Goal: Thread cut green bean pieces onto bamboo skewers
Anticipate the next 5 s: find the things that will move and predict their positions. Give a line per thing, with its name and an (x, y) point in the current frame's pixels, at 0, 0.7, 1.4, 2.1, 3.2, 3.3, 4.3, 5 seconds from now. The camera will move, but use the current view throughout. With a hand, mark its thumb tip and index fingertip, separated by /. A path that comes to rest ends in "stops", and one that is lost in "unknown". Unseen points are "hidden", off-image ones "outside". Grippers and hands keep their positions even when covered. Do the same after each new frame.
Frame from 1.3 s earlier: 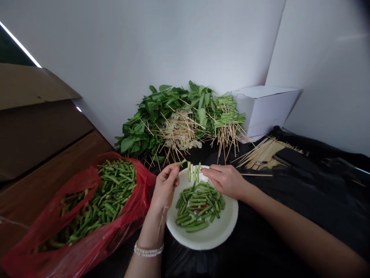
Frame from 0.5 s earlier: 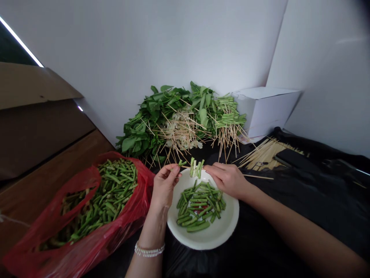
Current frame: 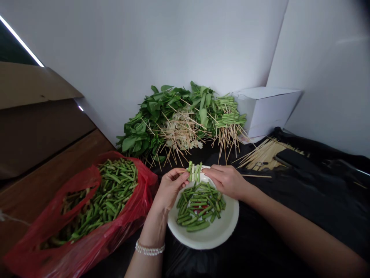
green bean piece: (188, 173) (179, 162) (179, 163) (182, 167) (191, 161) (191, 161) (189, 166) (189, 168)
green bean piece: hidden hidden hidden hidden (194, 196) (198, 191) (177, 163) (180, 164)
left hand: (189, 173)/(186, 172) (177, 167)/(177, 163) (179, 168)/(176, 164) (183, 173)/(180, 169) (198, 200)/(201, 198) (197, 194)/(200, 192) (179, 169)/(177, 163) (180, 170)/(178, 167)
right hand: (209, 175)/(201, 173) (212, 171)/(204, 169) (212, 172)/(203, 170) (211, 174)/(202, 172) (212, 168)/(206, 167) (213, 168)/(206, 166) (212, 171)/(204, 169) (210, 173)/(203, 170)

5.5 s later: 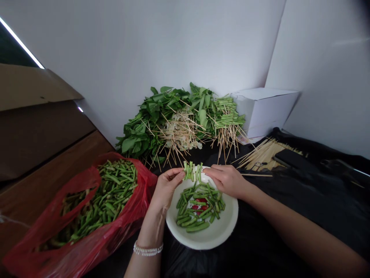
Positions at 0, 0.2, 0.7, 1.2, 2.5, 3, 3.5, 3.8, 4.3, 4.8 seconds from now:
bamboo skewer with green beans: (223, 173) (224, 172) (223, 171) (223, 170) (222, 172) (222, 172) (222, 173) (221, 172) (195, 156) (230, 115)
green bean piece: (186, 169) (185, 168) (186, 163) (186, 163) (185, 166) (185, 166) (185, 169) (184, 166) (164, 160) hidden
green bean piece: hidden hidden hidden (197, 203) (176, 165) (178, 166) (182, 169) (181, 168) (160, 162) (227, 76)
left hand: (185, 173)/(183, 171) (187, 174)/(186, 170) (199, 199)/(205, 197) (198, 202)/(201, 201) (177, 169)/(175, 166) (178, 169)/(175, 166) (182, 171)/(180, 169) (187, 173)/(187, 170) (171, 165)/(166, 163) (185, 171)/(185, 165)
right hand: (209, 175)/(202, 174) (210, 173)/(203, 172) (210, 171)/(204, 169) (210, 171)/(204, 170) (211, 172)/(203, 169) (211, 173)/(203, 170) (210, 175)/(202, 172) (209, 174)/(202, 171) (227, 153)/(222, 154) (232, 143)/(228, 145)

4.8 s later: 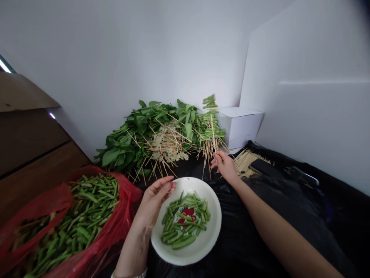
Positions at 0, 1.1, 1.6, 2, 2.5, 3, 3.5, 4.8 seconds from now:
bamboo skewer: hidden hidden (232, 158) (230, 163) (214, 171) (208, 171) (205, 180) (208, 184)
green bean piece: hidden hidden hidden hidden (193, 217) (183, 200) (169, 178) (172, 180)
left hand: (172, 183)/(173, 177) (175, 185)/(175, 179) (175, 186)/(175, 180) (184, 196)/(186, 193) (193, 226)/(199, 222) (187, 200)/(189, 195) (172, 183)/(172, 179) (175, 186)/(174, 184)
right hand: (216, 155)/(212, 156) (231, 162)/(226, 160) (231, 168)/(227, 169) (226, 167)/(221, 168) (205, 172)/(197, 172) (204, 172)/(196, 167) (200, 182)/(191, 178) (199, 187)/(189, 183)

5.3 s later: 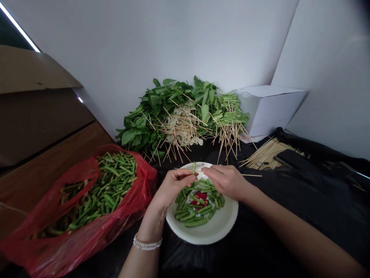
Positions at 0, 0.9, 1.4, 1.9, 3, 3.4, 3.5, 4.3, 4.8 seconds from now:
green bean piece: (194, 169) (199, 163) (197, 165) (197, 166) (197, 169) (194, 172) (194, 171) (199, 162) (200, 161)
green bean piece: hidden (199, 183) (180, 161) (182, 162) (185, 164) (191, 170) (192, 170) (196, 161) (197, 160)
left hand: (198, 179)/(199, 176) (196, 185)/(199, 184) (181, 165)/(182, 162) (182, 165)/(182, 163) (187, 170)/(185, 167) (193, 174)/(191, 171) (193, 174)/(192, 171) (197, 192)/(203, 188) (202, 196)/(208, 190)
right hand: (211, 174)/(203, 173) (215, 169)/(205, 165) (215, 170)/(204, 166) (214, 171)/(203, 166) (212, 173)/(203, 171) (209, 175)/(201, 174) (208, 175)/(200, 175) (213, 168)/(205, 166) (213, 168)/(205, 165)

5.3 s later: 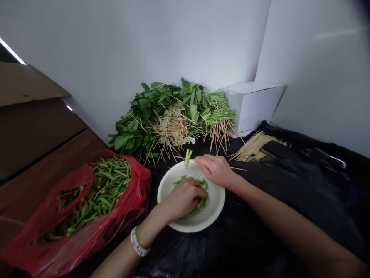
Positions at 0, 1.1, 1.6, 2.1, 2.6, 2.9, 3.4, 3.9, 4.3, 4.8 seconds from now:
green bean piece: hidden hidden hidden hidden hidden (199, 187) (182, 166) (173, 159) (177, 162) (173, 159)
left hand: (199, 197)/(210, 199) (158, 192)/(164, 197) (185, 216)/(192, 182) (194, 180)/(195, 170) (200, 184)/(198, 188) (199, 190)/(202, 191) (179, 167)/(179, 162) (171, 162)/(171, 158) (177, 167)/(178, 162) (174, 165)/(171, 161)

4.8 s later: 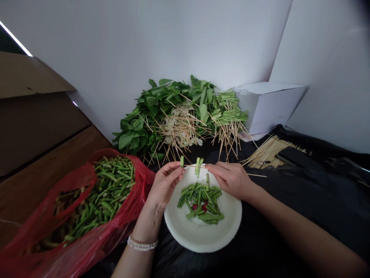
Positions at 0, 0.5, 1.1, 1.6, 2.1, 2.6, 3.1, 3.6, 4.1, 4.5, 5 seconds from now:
green bean piece: (182, 162) (182, 163) (184, 164) (185, 165) (185, 165) (184, 165) (191, 170) (192, 161) (190, 163) stops
green bean piece: hidden hidden hidden hidden hidden hidden hidden hidden (188, 191) (196, 184) (180, 167)
left hand: (183, 170)/(180, 164) (184, 171)/(179, 165) (180, 167)/(180, 166) (184, 169)/(181, 168) (186, 170)/(182, 168) (185, 171)/(184, 168) (193, 175)/(192, 173) (196, 183)/(196, 181) (187, 196)/(193, 187) (196, 189)/(198, 181) (180, 168)/(180, 160)

